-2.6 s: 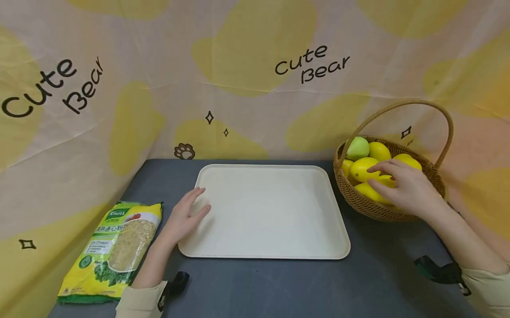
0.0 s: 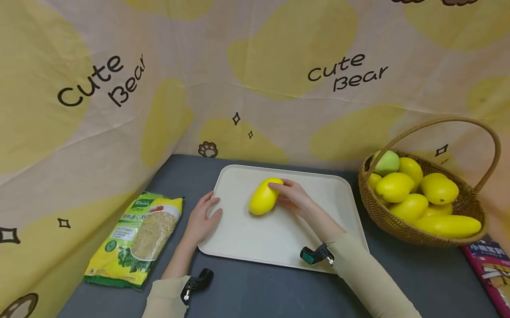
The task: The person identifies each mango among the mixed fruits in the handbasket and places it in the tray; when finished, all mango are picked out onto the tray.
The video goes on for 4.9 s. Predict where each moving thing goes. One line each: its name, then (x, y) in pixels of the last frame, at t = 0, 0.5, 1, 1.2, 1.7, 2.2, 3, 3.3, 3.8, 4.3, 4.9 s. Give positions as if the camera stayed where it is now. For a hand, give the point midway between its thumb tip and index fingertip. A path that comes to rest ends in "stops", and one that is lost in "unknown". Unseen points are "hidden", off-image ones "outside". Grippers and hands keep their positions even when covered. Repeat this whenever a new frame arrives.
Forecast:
yellow mango: (265, 196) (251, 189) (245, 184) stops
right hand: (269, 184) (255, 174) (247, 170) (248, 170) (251, 169) (244, 181) (246, 181) (263, 178) (301, 189) (368, 192) (398, 178)

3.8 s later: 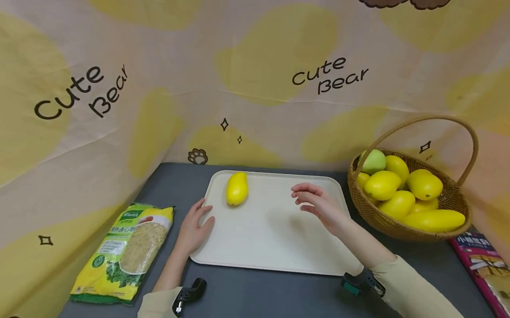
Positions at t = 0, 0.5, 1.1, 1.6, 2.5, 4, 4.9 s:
yellow mango: (382, 185) (382, 185) (382, 185) (380, 184) (376, 178) (272, 191) (266, 190)
right hand: (291, 192) (355, 192) (384, 176) (379, 179) (376, 173) (268, 191) (261, 188)

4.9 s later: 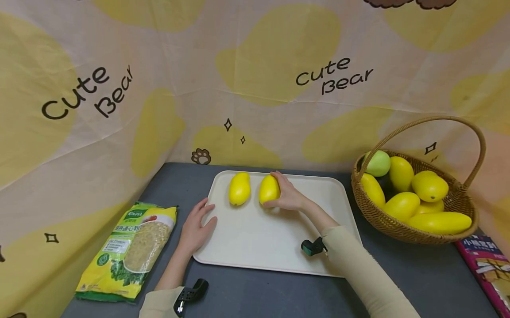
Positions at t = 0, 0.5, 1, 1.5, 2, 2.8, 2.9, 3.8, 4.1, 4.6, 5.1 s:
yellow mango: (430, 186) (430, 186) (430, 186) (430, 186) (430, 186) (430, 186) (430, 186) (430, 186) (428, 184) (417, 186) (390, 194)
right hand: (264, 188) (263, 189) (264, 186) (282, 185) (312, 197) (401, 176) (407, 173) (423, 176) (425, 174) (419, 177) (394, 186)

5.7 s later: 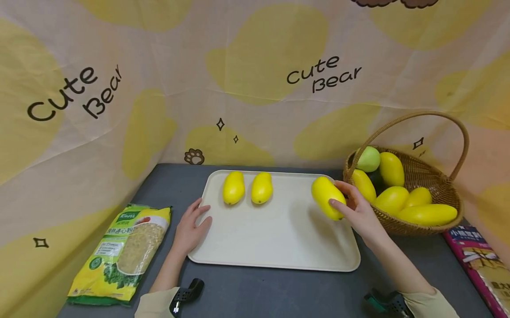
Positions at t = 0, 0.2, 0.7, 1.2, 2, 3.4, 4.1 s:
yellow mango: (328, 198) (318, 199) (298, 193) (292, 190) stops
right hand: (331, 191) (319, 192) (299, 187) (292, 184) (290, 185) (313, 185) (385, 190)

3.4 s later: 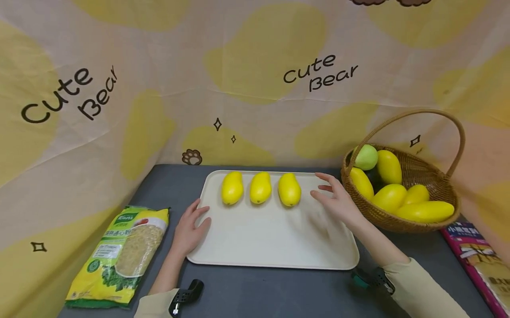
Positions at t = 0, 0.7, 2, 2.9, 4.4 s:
yellow mango: (425, 211) (425, 211) (420, 204) (411, 187) (318, 208)
right hand: (311, 184) (382, 188) (416, 194) (418, 170) (323, 190)

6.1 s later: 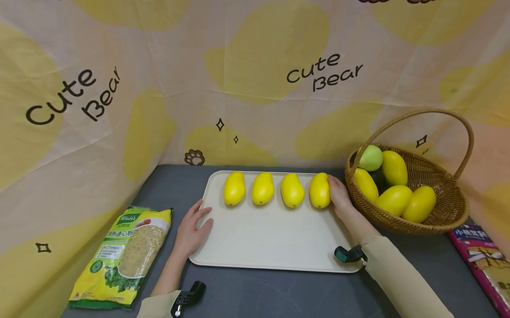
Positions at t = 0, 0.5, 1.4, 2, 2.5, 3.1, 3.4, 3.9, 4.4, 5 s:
yellow mango: (394, 200) (394, 200) (394, 200) (394, 200) (394, 200) (394, 200) (394, 200) (394, 199) (394, 188) (376, 175)
right hand: (327, 175) (324, 175) (323, 175) (319, 180) (318, 179) (345, 190) (382, 180) (392, 192) (392, 178) (384, 163)

